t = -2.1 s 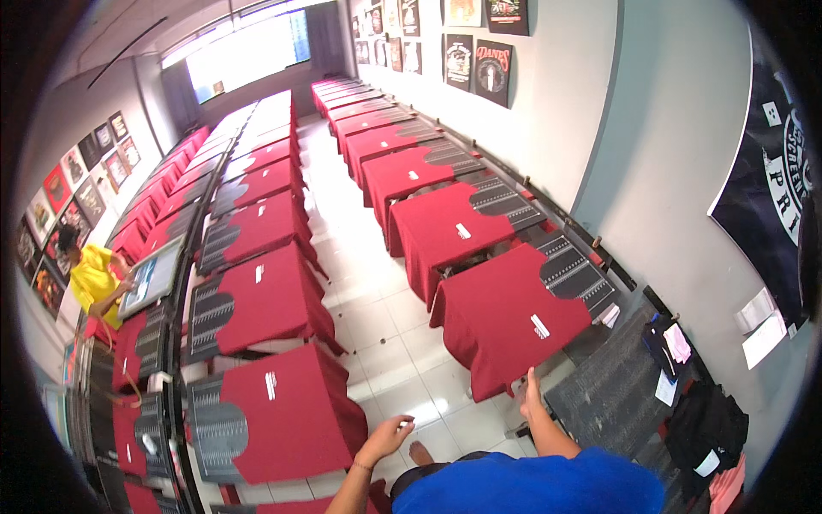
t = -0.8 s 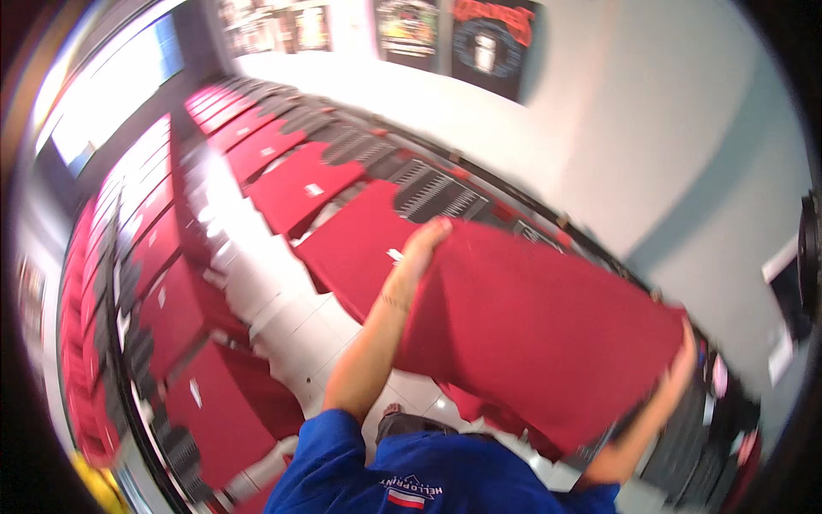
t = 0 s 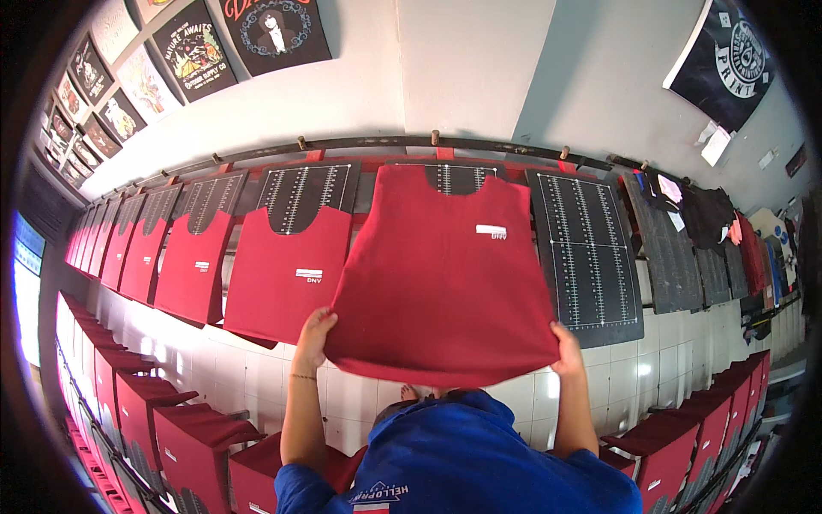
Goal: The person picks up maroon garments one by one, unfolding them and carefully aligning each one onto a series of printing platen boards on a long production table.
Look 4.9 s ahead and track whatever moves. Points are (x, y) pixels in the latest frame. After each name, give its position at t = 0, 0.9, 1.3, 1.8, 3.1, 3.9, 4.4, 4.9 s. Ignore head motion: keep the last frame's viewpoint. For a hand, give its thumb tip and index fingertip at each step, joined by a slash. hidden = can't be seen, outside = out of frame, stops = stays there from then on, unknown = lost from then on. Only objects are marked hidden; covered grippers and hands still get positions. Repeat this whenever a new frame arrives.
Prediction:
maroon shirt panels with white logo: (443, 283) (446, 291) (455, 295) (383, 281) (346, 294) (337, 297) (252, 270) (221, 196)
left hand: (334, 315)/(337, 309) (365, 340)/(383, 345) (315, 325)/(333, 314) (131, 250)/(138, 242) (227, 359)/(226, 347) (180, 293)/(185, 295) (96, 240)/(102, 232) (84, 228)/(89, 217)
right hand: (553, 322)/(541, 316) (530, 336)/(506, 341) (576, 301)/(572, 290) (497, 297)/(543, 253) (375, 375)/(378, 373) (346, 301)/(351, 287) (154, 247)/(161, 231) (127, 207)/(134, 198)

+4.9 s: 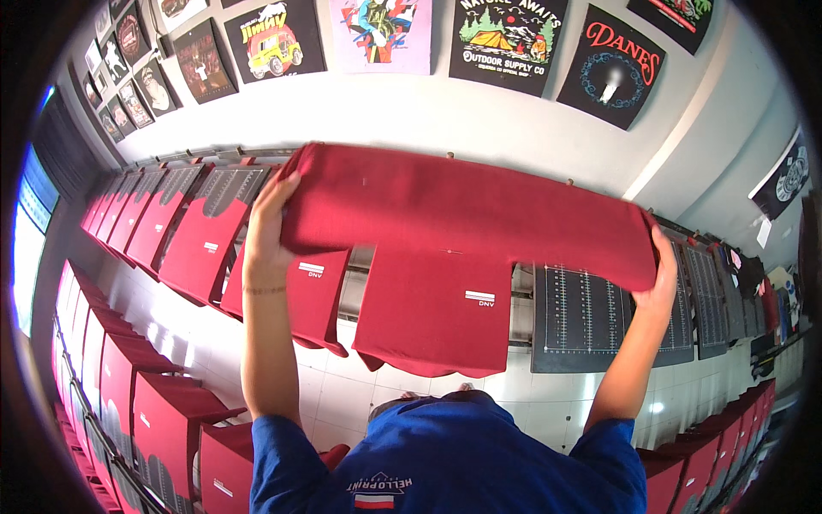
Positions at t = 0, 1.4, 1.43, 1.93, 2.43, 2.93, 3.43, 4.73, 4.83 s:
maroon shirt panels with white logo: (469, 208) (431, 300) (430, 298) (250, 234) (193, 175) (274, 274) (293, 268) (135, 209) (128, 196)
left hand: (292, 176)/(307, 158) (336, 338)/(347, 333) (331, 325)/(343, 320) (168, 213)/(179, 185) (144, 184)/(154, 173) (205, 318)/(213, 301) (238, 283)/(242, 279) (117, 180)/(123, 177) (110, 177)/(115, 172)
right hand: (654, 228)/(637, 214) (530, 356)/(529, 341) (541, 342)/(541, 329) (532, 254)/(554, 229) (318, 161)/(318, 152) (335, 347)/(338, 342) (357, 309)/(374, 309) (174, 169)/(177, 168) (161, 160)/(165, 157)

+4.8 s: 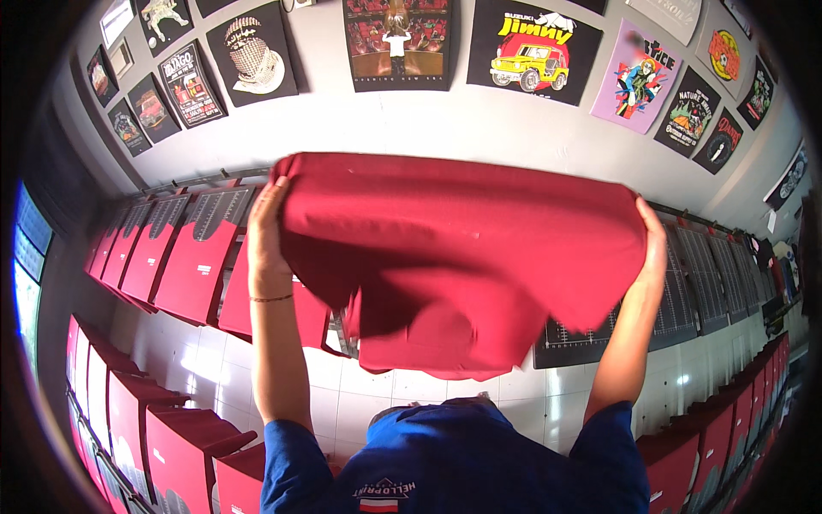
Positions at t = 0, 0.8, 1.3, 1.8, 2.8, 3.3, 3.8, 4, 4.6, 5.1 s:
maroon shirt panels with white logo: (460, 244) (436, 326) (431, 308) (350, 262) (229, 271) (284, 290) (269, 293) (219, 262) (135, 253) (136, 257)
left hand: (276, 188)/(287, 179) (343, 387)/(339, 385) (357, 354)/(372, 362) (217, 268)/(229, 276) (174, 297)/(183, 290) (223, 325)/(223, 316) (207, 328)/(218, 330) (161, 277)/(167, 277) (108, 220)/(112, 216) (113, 263)/(119, 258)
right hand: (638, 203)/(620, 196) (530, 395)/(527, 393) (519, 359)/(501, 363) (598, 335)/(609, 301) (324, 313)/(326, 309) (357, 346)/(371, 344) (337, 351)/(345, 343) (326, 304)/(350, 283) (192, 220)/(200, 216) (172, 274)/(178, 272)

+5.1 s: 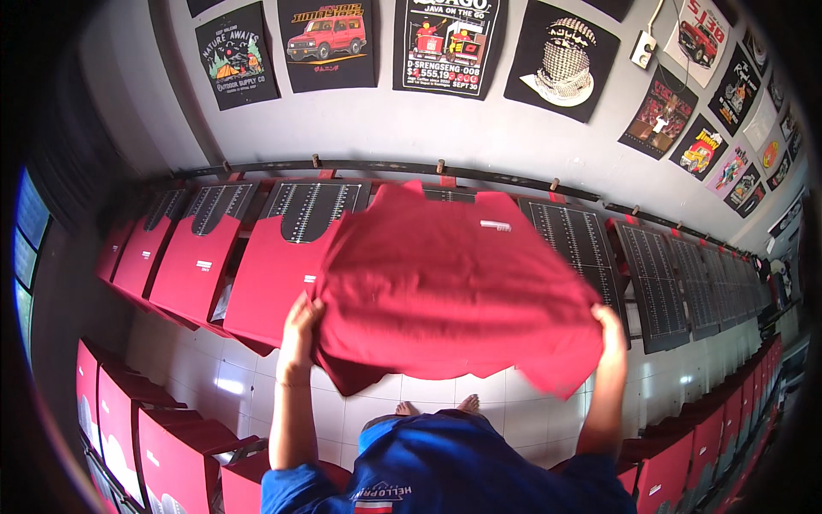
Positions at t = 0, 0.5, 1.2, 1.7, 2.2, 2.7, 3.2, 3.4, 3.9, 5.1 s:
maroon shirt panels with white logo: (452, 289) (442, 321) (431, 308) (347, 240) (217, 225) (231, 270) (296, 307) (294, 286) (251, 286) (149, 259)
left hand: (321, 302)/(329, 288) (355, 387)/(347, 372) (348, 337)/(353, 340) (229, 223)/(248, 217) (157, 170)/(162, 167) (162, 293)/(171, 285) (225, 350)/(224, 344) (235, 304)/(240, 301) (189, 289)/(194, 296) (116, 280)/(122, 273)
right hand: (597, 308)/(589, 305) (540, 382)/(538, 383) (547, 331)/(542, 322) (615, 262)/(606, 246) (390, 169)/(383, 162) (353, 308)/(352, 303) (370, 376)/(376, 382) (366, 321)/(373, 327) (375, 318)/(381, 309) (191, 297)/(197, 295)

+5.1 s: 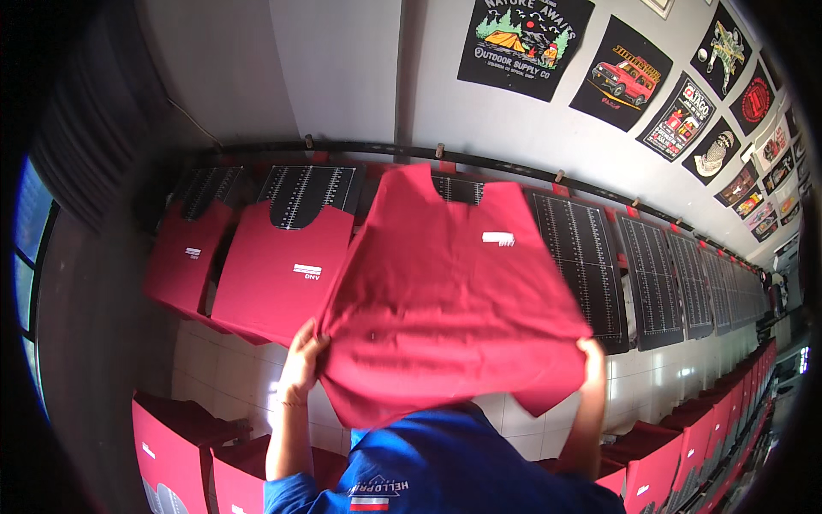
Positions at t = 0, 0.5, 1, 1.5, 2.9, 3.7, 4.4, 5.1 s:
maroon shirt panels with white logo: (450, 296) (436, 293) (430, 307) (225, 178) (281, 276) (178, 251) (74, 221) (194, 280)
left hand: (326, 337)/(329, 319) (358, 342)/(346, 324) (341, 354)/(347, 356) (174, 191)/(185, 161) (216, 301)/(215, 291) (114, 277)/(123, 259) (69, 225)/(76, 212) (141, 312)/(147, 308)
right hand: (581, 339)/(574, 334) (519, 358)/(523, 357) (536, 358)/(523, 351) (603, 242)/(604, 217) (358, 342)/(378, 343) (343, 338)/(360, 293) (126, 197)/(138, 190) (226, 352)/(240, 353)

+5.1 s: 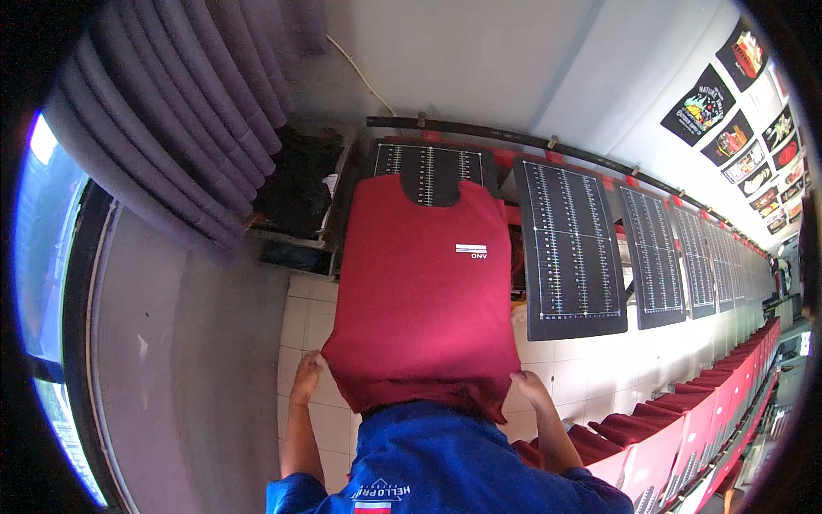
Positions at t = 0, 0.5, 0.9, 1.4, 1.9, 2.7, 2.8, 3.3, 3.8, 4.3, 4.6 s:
maroon shirt panels with white logo: (424, 296) (426, 279) (524, 290) (637, 434) (595, 436) outside outside outside outside stops
left hand: (322, 360)/(320, 348) (331, 336)/(337, 337) (439, 256)/(436, 241) (620, 360)/(617, 357) (616, 420)/(606, 424) unknown
right hand: (514, 371)/(517, 366) (507, 321)/(483, 329) (573, 302)/(551, 283) (647, 492)/(656, 476) outside unknown

